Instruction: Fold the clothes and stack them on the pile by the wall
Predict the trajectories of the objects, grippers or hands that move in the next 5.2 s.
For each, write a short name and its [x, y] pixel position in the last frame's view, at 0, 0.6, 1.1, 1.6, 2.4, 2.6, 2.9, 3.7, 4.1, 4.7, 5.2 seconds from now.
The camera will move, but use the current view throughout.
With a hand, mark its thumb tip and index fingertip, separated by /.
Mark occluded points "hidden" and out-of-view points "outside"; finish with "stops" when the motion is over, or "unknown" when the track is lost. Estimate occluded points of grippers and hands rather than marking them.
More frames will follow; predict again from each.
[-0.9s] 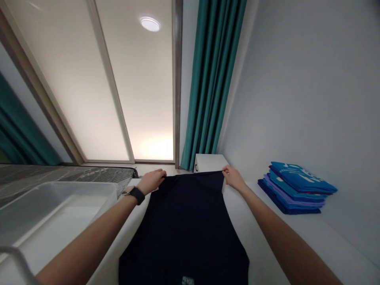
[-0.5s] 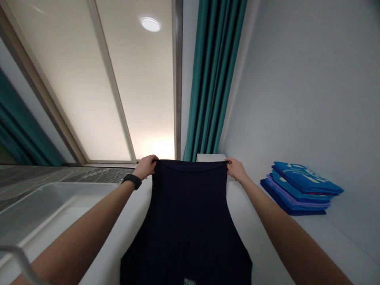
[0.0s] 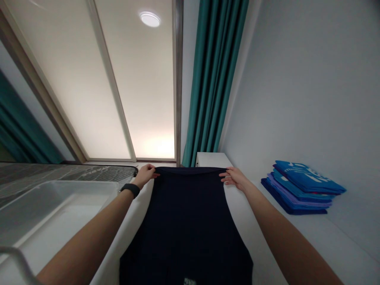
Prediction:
navy garment with paisley pockets: [188, 236] [188, 241] [188, 243] [189, 244] [189, 245] [189, 244] [189, 244] [189, 246] stops
left hand: [156, 170]/[155, 169] [157, 184]/[157, 183] [152, 192]/[155, 190] [150, 195]/[155, 193] [149, 194]/[153, 192] [147, 195]/[150, 195] [151, 196]/[154, 195] [148, 210]/[156, 205] [144, 205]/[146, 207] [142, 205]/[145, 204] [141, 203]/[141, 204]
right hand: [225, 171]/[225, 169] [225, 188]/[222, 185] [226, 194]/[222, 189] [228, 197]/[223, 190] [230, 194]/[226, 193] [232, 196]/[228, 197] [230, 201]/[226, 199] [228, 213]/[221, 209] [232, 210]/[228, 209] [238, 209]/[233, 207] [241, 210]/[236, 208]

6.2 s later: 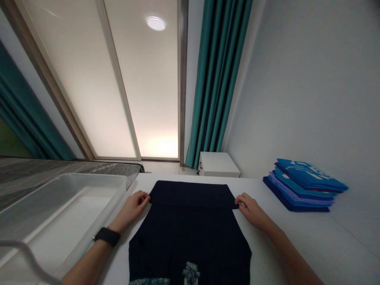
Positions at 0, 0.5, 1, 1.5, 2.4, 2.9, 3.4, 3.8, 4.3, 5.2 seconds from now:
navy garment with paisley pockets: [191, 236] [191, 236] [190, 236] [190, 236] [190, 236] [191, 238] [190, 235] [190, 234] [191, 231] [191, 227]
left hand: [150, 198]/[150, 202] [148, 200]/[148, 200] [159, 199]/[165, 190] [191, 194]/[192, 183] [182, 191]/[179, 182] [160, 185]/[162, 181] [161, 182]/[162, 182] [162, 183]/[164, 181] [163, 181]/[165, 181] [164, 175]/[165, 175]
right hand: [240, 205]/[236, 206] [236, 203]/[231, 199] [227, 199]/[222, 190] [194, 192]/[196, 182] unknown

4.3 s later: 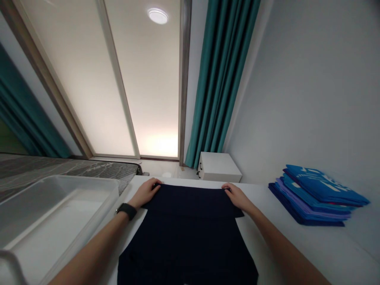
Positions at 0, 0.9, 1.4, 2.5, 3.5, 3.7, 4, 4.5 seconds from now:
navy garment with paisley pockets: [189, 242] [189, 237] [190, 241] [189, 277] [188, 279] [188, 279] [187, 278] [188, 272]
left hand: [159, 186]/[161, 186] [161, 179]/[162, 179] [159, 178]/[159, 178] [144, 227]/[147, 222] [132, 237]/[139, 232] [132, 240]/[140, 238] [133, 220]/[138, 209] [145, 209]/[142, 210]
right hand: [226, 190]/[221, 188] [224, 185]/[223, 185] [228, 182]/[227, 180] [242, 233]/[243, 234] [246, 245]/[238, 238] [244, 244]/[238, 239] [254, 229]/[246, 219] [239, 212]/[238, 212]

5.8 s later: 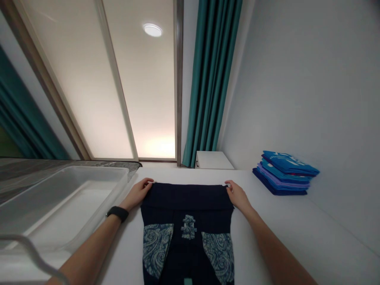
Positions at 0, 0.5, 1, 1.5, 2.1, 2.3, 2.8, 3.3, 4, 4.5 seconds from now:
left hand: [153, 183]/[154, 183] [149, 186]/[152, 183] [148, 189]/[151, 184] [146, 188]/[150, 183] [164, 201]/[166, 188] [164, 201]/[165, 188] [164, 200]/[166, 189] [161, 198]/[161, 187] [152, 192]/[153, 184] [161, 191]/[162, 181]
right hand: [229, 188]/[225, 184] [186, 200]/[183, 200] [147, 210]/[149, 206] [147, 211]/[146, 208] [166, 199]/[168, 187] [168, 199]/[170, 187] [193, 197]/[193, 186] [199, 196]/[200, 185] [207, 194]/[205, 185] [230, 186]/[224, 181]

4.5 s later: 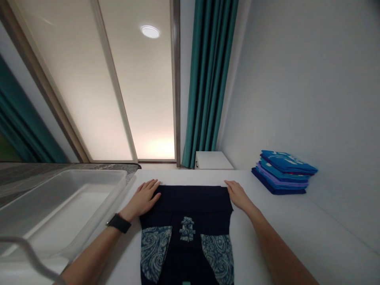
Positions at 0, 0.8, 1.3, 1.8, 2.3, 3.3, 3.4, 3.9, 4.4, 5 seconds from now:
navy garment with paisley pockets: [187, 235] [184, 230] [184, 225] [184, 226] [184, 226] [185, 225] [185, 225] [186, 225] [186, 224] [190, 211]
left hand: [159, 193]/[160, 183] [221, 203]/[220, 190] [221, 203]/[222, 191] [221, 204]/[221, 189] [217, 199]/[217, 190] [213, 199]/[217, 190] [213, 199]/[216, 189] [203, 197]/[205, 187] [173, 202]/[174, 188] [177, 188]/[178, 177]
right hand: [228, 187]/[223, 182] [226, 186]/[223, 184] [225, 185]/[220, 180] [221, 184]/[219, 182] [223, 185]/[220, 181] [222, 188]/[219, 184] [222, 188]/[221, 184] [216, 188]/[212, 182] [200, 202]/[201, 189] unknown

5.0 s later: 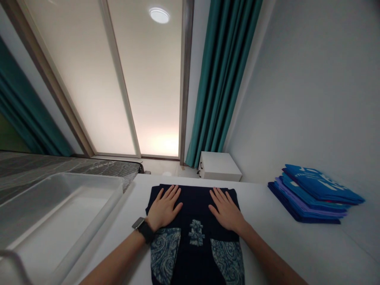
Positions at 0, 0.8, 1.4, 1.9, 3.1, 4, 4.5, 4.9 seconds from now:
left hand: [181, 204]/[182, 189] [176, 198]/[177, 188] [157, 186]/[158, 186] [158, 184]/[157, 186] [176, 198]/[178, 185] [176, 200]/[179, 188] stops

